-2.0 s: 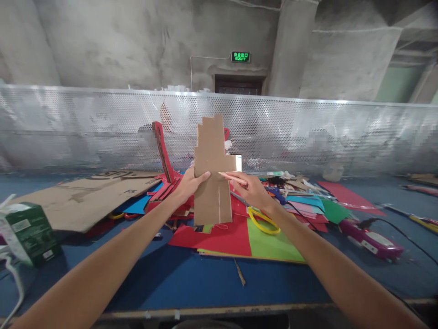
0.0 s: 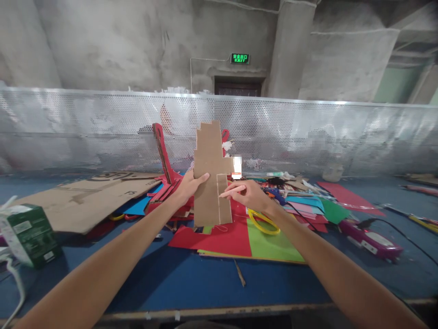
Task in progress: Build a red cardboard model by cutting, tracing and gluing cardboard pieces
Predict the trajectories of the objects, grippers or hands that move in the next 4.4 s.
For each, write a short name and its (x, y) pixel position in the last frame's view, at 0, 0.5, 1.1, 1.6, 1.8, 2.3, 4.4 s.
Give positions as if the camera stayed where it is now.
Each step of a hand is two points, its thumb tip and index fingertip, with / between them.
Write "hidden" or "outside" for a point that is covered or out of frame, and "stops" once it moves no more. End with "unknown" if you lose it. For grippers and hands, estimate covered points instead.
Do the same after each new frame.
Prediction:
notched brown cardboard sheet: (211, 174) (211, 173) (212, 173) (204, 170) (193, 164) (196, 166) (184, 148)
pink and white marker pen: (233, 191) (233, 182) (232, 184) (240, 175) (242, 177) hidden hidden
yellow and red handled scissors: (260, 219) (260, 219) (260, 219) (260, 219) (260, 219) (264, 209) (257, 198)
left hand: (211, 174)/(209, 171) (211, 174)/(209, 169) (211, 173)/(208, 168) (203, 168)/(200, 164) (190, 160)/(185, 155) (191, 160)/(188, 157) (203, 169)/(199, 169)
right hand: (234, 194)/(225, 195) (232, 184)/(224, 180) (231, 185)/(223, 183) (239, 176)/(231, 172) (239, 183)/(232, 176) (222, 211)/(212, 207) (246, 195)/(255, 200)

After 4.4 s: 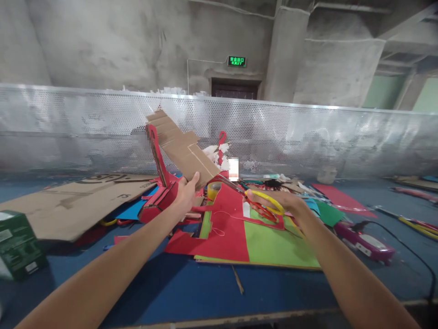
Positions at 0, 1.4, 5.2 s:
notched brown cardboard sheet: (181, 150) (190, 152) (190, 157)
yellow and red handled scissors: (256, 202) (241, 202) hidden
right hand: (245, 199)/(253, 204) (230, 194)/(229, 206) unknown

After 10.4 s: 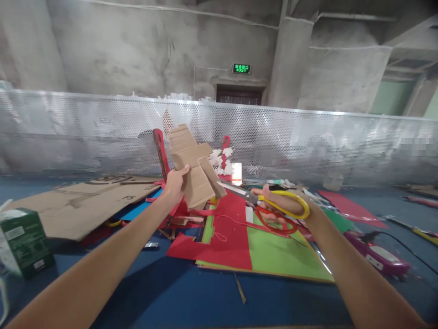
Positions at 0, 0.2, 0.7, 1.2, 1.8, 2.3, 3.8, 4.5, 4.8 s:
notched brown cardboard sheet: (192, 166) (204, 177) (210, 181) (208, 182) (206, 182) (202, 180) (206, 183) stops
yellow and red handled scissors: (270, 206) (268, 206) (263, 207) (259, 207) (254, 208) (250, 208) hidden (255, 208) (255, 208)
left hand: (195, 168)/(192, 167) (202, 174)/(200, 173) (209, 182)/(209, 176) (208, 185)/(207, 180) (204, 184)/(205, 180) (200, 181)/(201, 176) (206, 184)/(204, 179) stops

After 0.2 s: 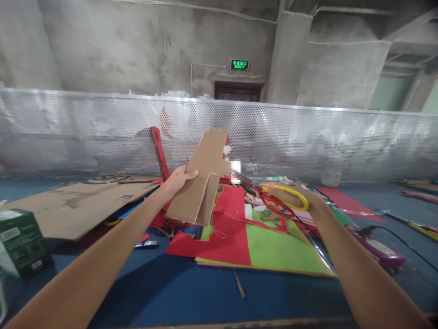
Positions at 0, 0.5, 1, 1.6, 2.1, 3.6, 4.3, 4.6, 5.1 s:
yellow and red handled scissors: (267, 204) (262, 204) (257, 205) (253, 206) (248, 206) hidden (253, 206) stops
left hand: (201, 173)/(199, 172) (208, 180)/(208, 174) (206, 183)/(206, 179) (203, 183)/(204, 179) (199, 180)/(200, 175) (205, 182)/(203, 178) stops

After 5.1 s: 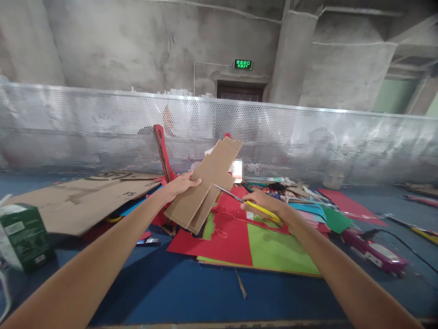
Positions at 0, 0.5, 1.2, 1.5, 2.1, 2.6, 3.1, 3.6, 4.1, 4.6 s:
notched brown cardboard sheet: (207, 179) (206, 178) (207, 179) (206, 178) (204, 172) (223, 167) (210, 180) (201, 173) (217, 189) (219, 191)
yellow and red handled scissors: (255, 207) (256, 206) (257, 205) (258, 207) (261, 226) (265, 231) stops
narrow brown cardboard strip: hidden hidden hidden hidden hidden (250, 207) (248, 203) (257, 201) (256, 205) (256, 209)
left hand: (206, 182)/(205, 176) (206, 181)/(206, 175) (208, 181)/(208, 175) (206, 179)/(205, 174) (204, 169)/(202, 169) (217, 174)/(216, 169) (208, 179)/(203, 174) (197, 174)/(193, 168) (207, 189)/(204, 181) unknown
right hand: (239, 207)/(251, 210) (243, 207)/(248, 210) (240, 205)/(254, 210) (241, 205)/(253, 211) (250, 215)/(251, 212) (239, 177)/(233, 182) (242, 187)/(238, 181) (244, 185)/(241, 181) (242, 189)/(239, 181) (239, 192)/(238, 188)

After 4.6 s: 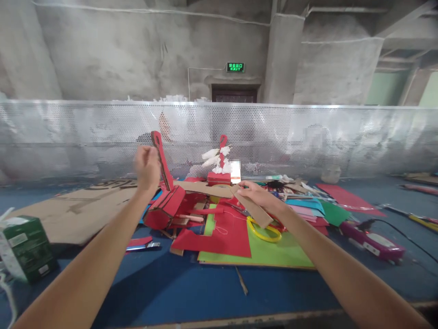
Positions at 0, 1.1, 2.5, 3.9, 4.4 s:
narrow brown cardboard strip: (254, 207) (252, 203) (235, 196) (236, 183) (236, 179)
red cardboard model with long hooked neck: (166, 205) (178, 185) (213, 184) (222, 175) (222, 173)
right hand: (237, 191)/(236, 187) (238, 185)/(238, 192) (238, 179)/(240, 179) (237, 182)/(243, 167) (235, 185)/(241, 163)

